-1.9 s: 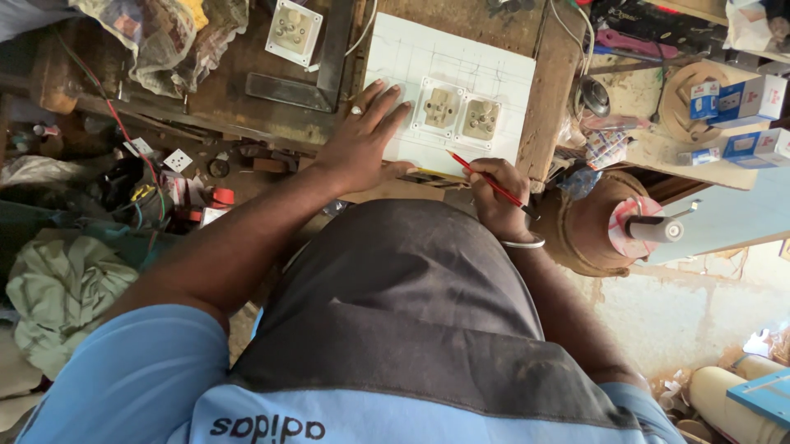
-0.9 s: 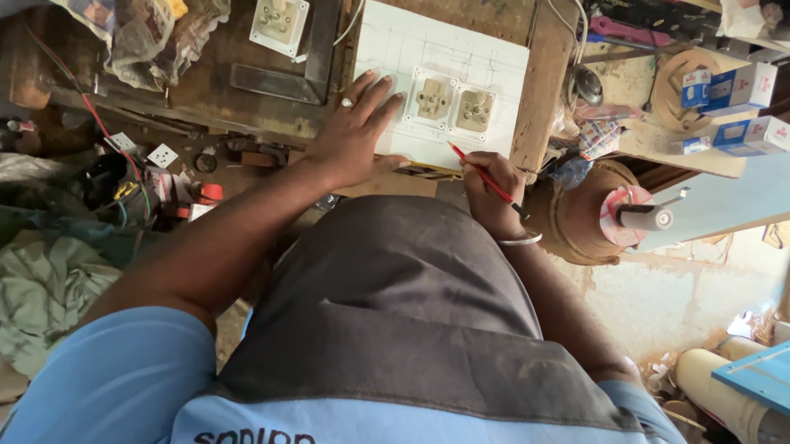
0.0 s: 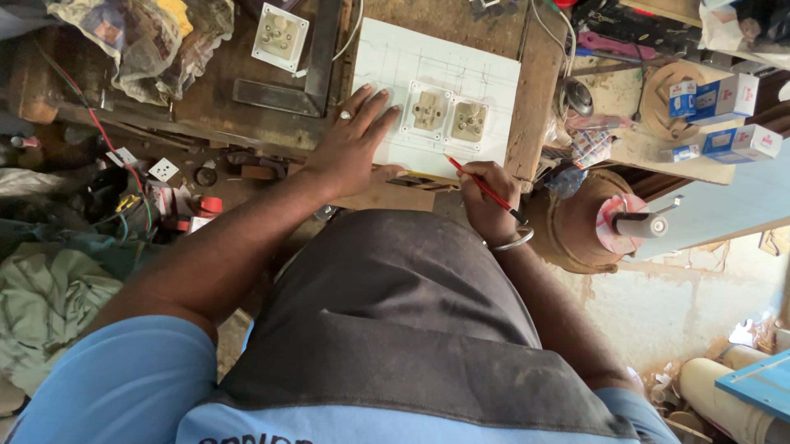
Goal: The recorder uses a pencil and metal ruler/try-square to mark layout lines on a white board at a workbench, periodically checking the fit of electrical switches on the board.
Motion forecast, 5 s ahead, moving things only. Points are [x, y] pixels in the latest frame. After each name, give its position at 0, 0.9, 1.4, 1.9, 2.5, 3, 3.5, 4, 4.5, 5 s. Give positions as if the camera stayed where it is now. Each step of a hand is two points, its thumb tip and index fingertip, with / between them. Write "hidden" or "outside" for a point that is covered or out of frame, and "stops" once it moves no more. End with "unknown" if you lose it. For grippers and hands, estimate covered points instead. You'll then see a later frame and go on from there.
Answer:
red pencil: [485, 189] [549, 179] [542, 150] [536, 155] [532, 157] [531, 164] [531, 164] [530, 162] [528, 158] [527, 154]
metal try-square: [317, 74] [317, 74] [317, 74] [317, 74] [317, 74] [317, 74] [317, 74] [325, 86] [394, 120] [437, 129]
white square socket: [427, 111] [427, 111] [431, 118] [428, 115] [284, 10] [283, 6] [283, 2] stops
white square socket: [468, 122] [468, 122] [468, 122] [466, 128] [306, 12] [319, 8] [333, 3] outside stops
left hand: [402, 173]/[391, 107] [401, 174]/[391, 108] [440, 153]/[431, 81] [468, 156]/[472, 104] [306, 11]/outside unknown
right hand: [466, 173]/[467, 167] [539, 160]/[534, 153] [534, 140]/[534, 128] [526, 142]/[526, 131] [522, 145]/[524, 136] [523, 153]/[527, 142] [523, 152]/[527, 141] [523, 149]/[526, 137] stops

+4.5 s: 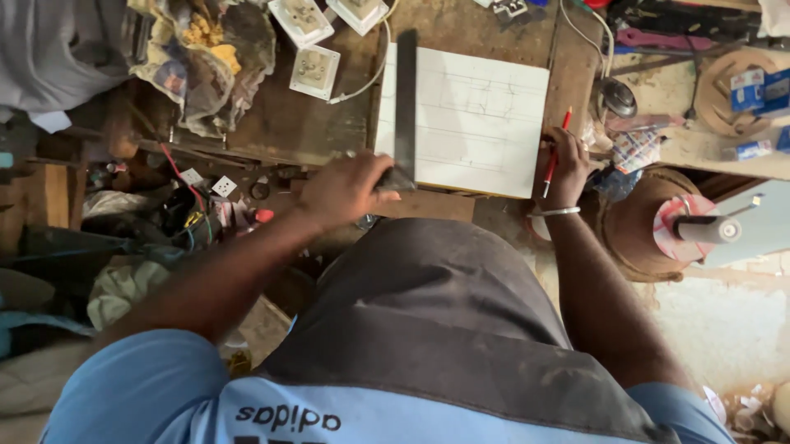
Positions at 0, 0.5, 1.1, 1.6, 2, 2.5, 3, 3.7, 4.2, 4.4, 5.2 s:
red pencil: [555, 153] [555, 149] [555, 146] [539, 175] [520, 188] [513, 187] [513, 184] [537, 177] [531, 177] [532, 179] [509, 189]
metal try-square: [405, 126] [451, 131] [465, 129] [465, 130] [467, 129] [465, 130] [465, 131] [459, 131] stops
left hand: [390, 196]/[388, 158] [416, 184]/[439, 169] [426, 181]/[451, 167] [424, 179]/[450, 166] [425, 175]/[451, 166] [421, 180]/[450, 167] [420, 183]/[450, 166] [411, 179]/[443, 165] stops
right hand: [547, 143]/[550, 130] [545, 143]/[549, 128] [543, 140]/[548, 123] [530, 164]/[518, 153] [499, 177]/[499, 173] [494, 173]/[492, 170] [490, 169]/[488, 167] [519, 168]/[516, 159] [513, 168]/[512, 159] [511, 169]/[511, 160] [487, 183]/[488, 172]

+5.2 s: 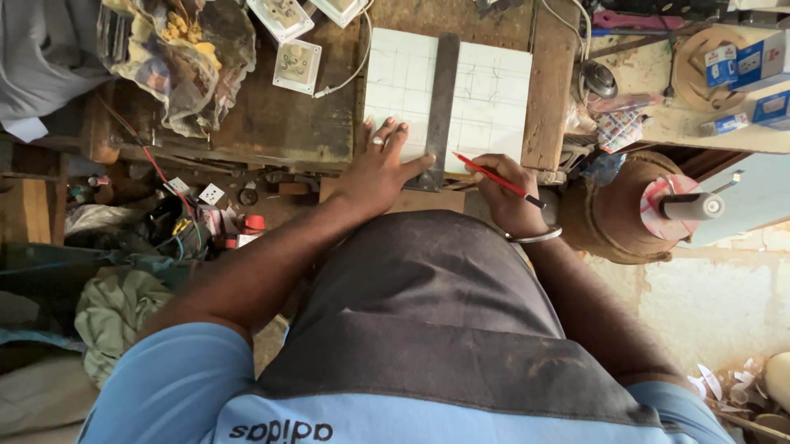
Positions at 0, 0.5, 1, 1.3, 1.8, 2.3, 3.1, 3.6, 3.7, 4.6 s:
red pencil: [499, 179] [484, 150] [511, 166] [511, 169] [507, 170] [499, 173] [492, 162] [549, 129] [555, 122] [551, 181]
white board with layout lines: [446, 104] [446, 104] [446, 104] [446, 104] [446, 104] [446, 104] [446, 104] [443, 107] [441, 108] [465, 116]
metal try-square: [439, 122] [438, 124] [437, 124] [431, 120] [435, 120] [435, 121] [436, 122] [426, 113] [408, 104] [393, 23]
left hand: [402, 169]/[430, 159] [407, 182]/[430, 157] [405, 189]/[427, 158] [393, 166]/[420, 156] [399, 165]/[425, 155] [400, 165]/[425, 156] [398, 176]/[424, 155] [397, 170]/[415, 137] [389, 160]/[395, 128] [392, 101]/[395, 56]
right hand: [476, 174]/[477, 163] [466, 141]/[464, 135] [489, 159]/[487, 151] [490, 161]/[488, 152] [484, 161]/[487, 152] [477, 169]/[478, 161] [465, 150]/[464, 147] [536, 126]/[542, 100] [540, 121]/[549, 94] [538, 178]/[538, 166]

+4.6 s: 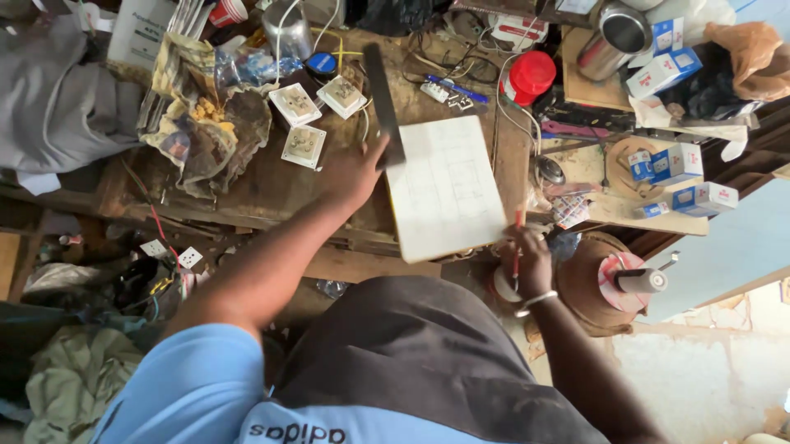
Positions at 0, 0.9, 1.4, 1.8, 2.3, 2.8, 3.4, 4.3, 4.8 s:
red pencil: [517, 247] [498, 151] [508, 233] [499, 269] [491, 266] [490, 264] [478, 239] [452, 194] [469, 226]
white board with layout lines: [443, 189] [434, 179] [426, 202] [416, 214] [411, 209] stops
metal try-square: [385, 113] [394, 176] [354, 127] [334, 129] [400, 176] [416, 195] stops
left hand: [381, 173]/[386, 139] [380, 239]/[384, 202] [349, 195]/[347, 158] [349, 135]/[332, 120] [383, 118]/[364, 123] [410, 137]/[399, 138] [412, 139]/[398, 140] [412, 139]/[397, 141] [411, 145]/[406, 137]
right hand: [506, 244]/[506, 234] [475, 160]/[495, 126] [487, 232]/[501, 215] [479, 265]/[491, 254] [474, 262]/[484, 245] [471, 262]/[481, 244] [466, 230]/[466, 211] [443, 193]/[442, 186] [457, 218]/[454, 213]

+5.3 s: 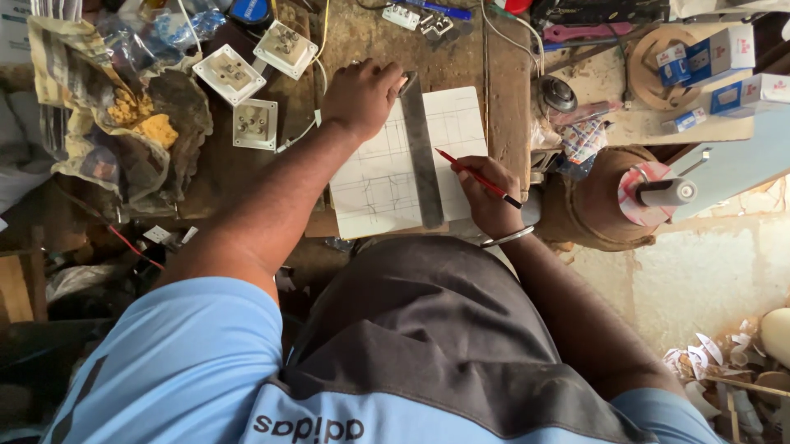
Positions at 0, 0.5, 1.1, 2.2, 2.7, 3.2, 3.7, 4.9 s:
red pencil: [479, 178] [475, 179] [466, 172] [478, 102] [552, 164] [513, 187] [478, 179] [486, 174]
white board with layout lines: [407, 163] [407, 163] [407, 163] [411, 163] [453, 137] [435, 127] [416, 115] [417, 113]
metal try-square: [418, 142] [418, 142] [419, 143] [409, 145] [337, 146] [293, 91] [406, 158] [434, 141]
left hand: [401, 82]/[394, 74] [402, 82]/[394, 77] [396, 82]/[391, 81] [396, 69]/[376, 71] [263, 73]/[284, 90] [262, 141]/[272, 134] [384, 211]/[400, 191] [408, 195]/[430, 181]
right hand: [464, 170]/[462, 162] [459, 173]/[458, 165] [452, 164]/[450, 155] [464, 116]/[471, 83] [517, 182]/[541, 149] [486, 196]/[511, 171] [453, 196]/[470, 166] [474, 169]/[473, 151]

